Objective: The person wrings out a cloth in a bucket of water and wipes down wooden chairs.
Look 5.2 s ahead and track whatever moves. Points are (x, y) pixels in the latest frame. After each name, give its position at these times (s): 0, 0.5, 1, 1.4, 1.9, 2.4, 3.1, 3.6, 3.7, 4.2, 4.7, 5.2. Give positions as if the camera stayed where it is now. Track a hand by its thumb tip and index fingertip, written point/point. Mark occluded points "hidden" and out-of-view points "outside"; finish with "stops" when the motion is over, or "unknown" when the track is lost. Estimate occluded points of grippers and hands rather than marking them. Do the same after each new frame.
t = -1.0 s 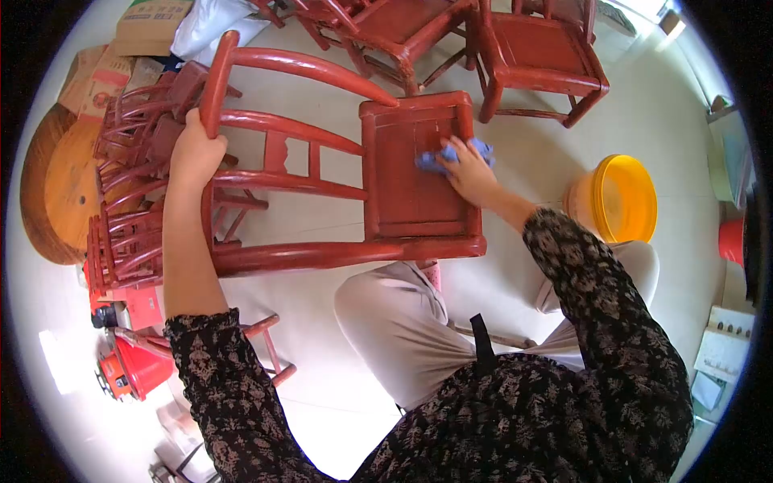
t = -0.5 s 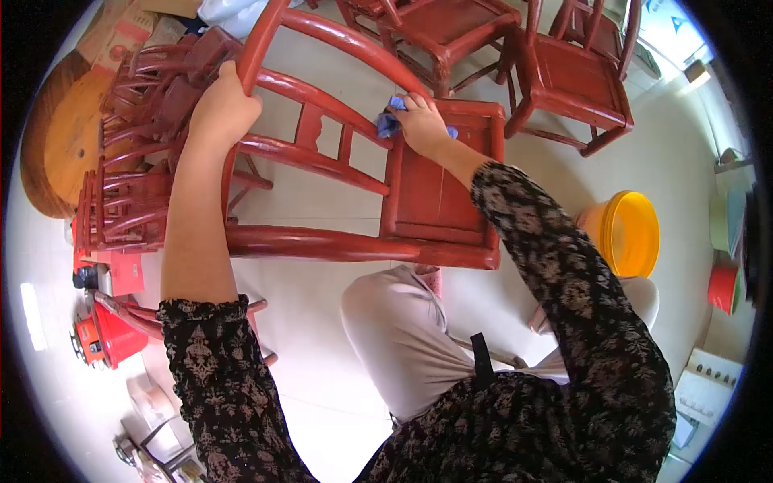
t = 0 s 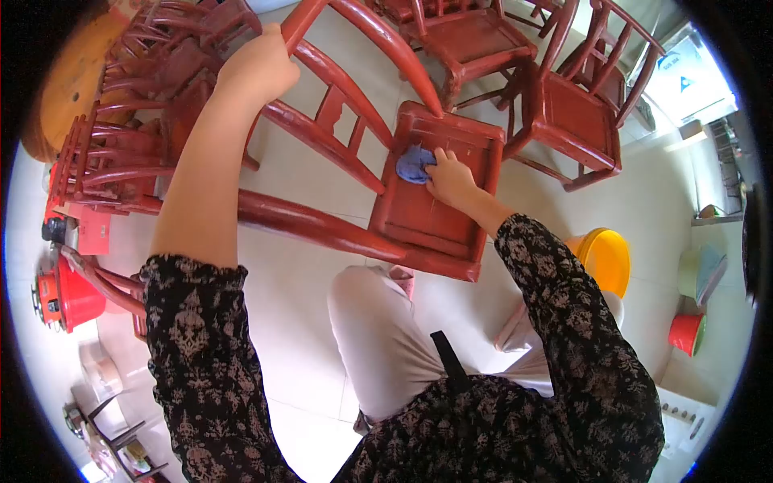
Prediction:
red wooden chair: (389, 179) (395, 182) (449, 179) (476, 186) (543, 209) (663, 279) (667, 291) (660, 287) (661, 285) (658, 298) (670, 299) (665, 294)
blue cloth: (417, 165) (520, 255) (555, 246) (593, 243) (550, 209) (539, 196) (541, 215) (540, 228) (544, 219) (554, 220) (557, 222) (541, 223)
left hand: (278, 64)/(272, 42) (299, 57)/(287, 50) (388, 34)/(367, 15) (454, 35)/(434, 16) (533, 78)/(519, 33) (665, 280)/(715, 198) (635, 367)/(707, 287) (629, 353)/(701, 277) (631, 358)/(703, 278) (621, 377)/(695, 305) (632, 382)/(704, 312) (631, 378)/(703, 300)
right hand: (432, 183)/(432, 175) (539, 228)/(532, 227) (590, 210)/(569, 204) (621, 228)/(609, 211) (555, 198)/(539, 195) (527, 186)/(532, 177) (532, 214)/(538, 204) (533, 229)/(537, 221) (535, 225)/(539, 216) (552, 208)/(552, 203) (564, 204)/(559, 196) (538, 215)/(539, 211)

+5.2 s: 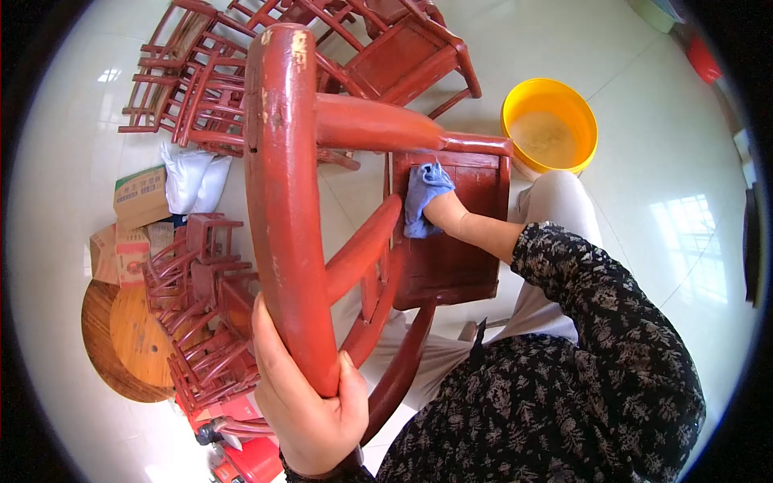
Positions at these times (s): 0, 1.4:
blue cloth: (425, 196) (413, 182)

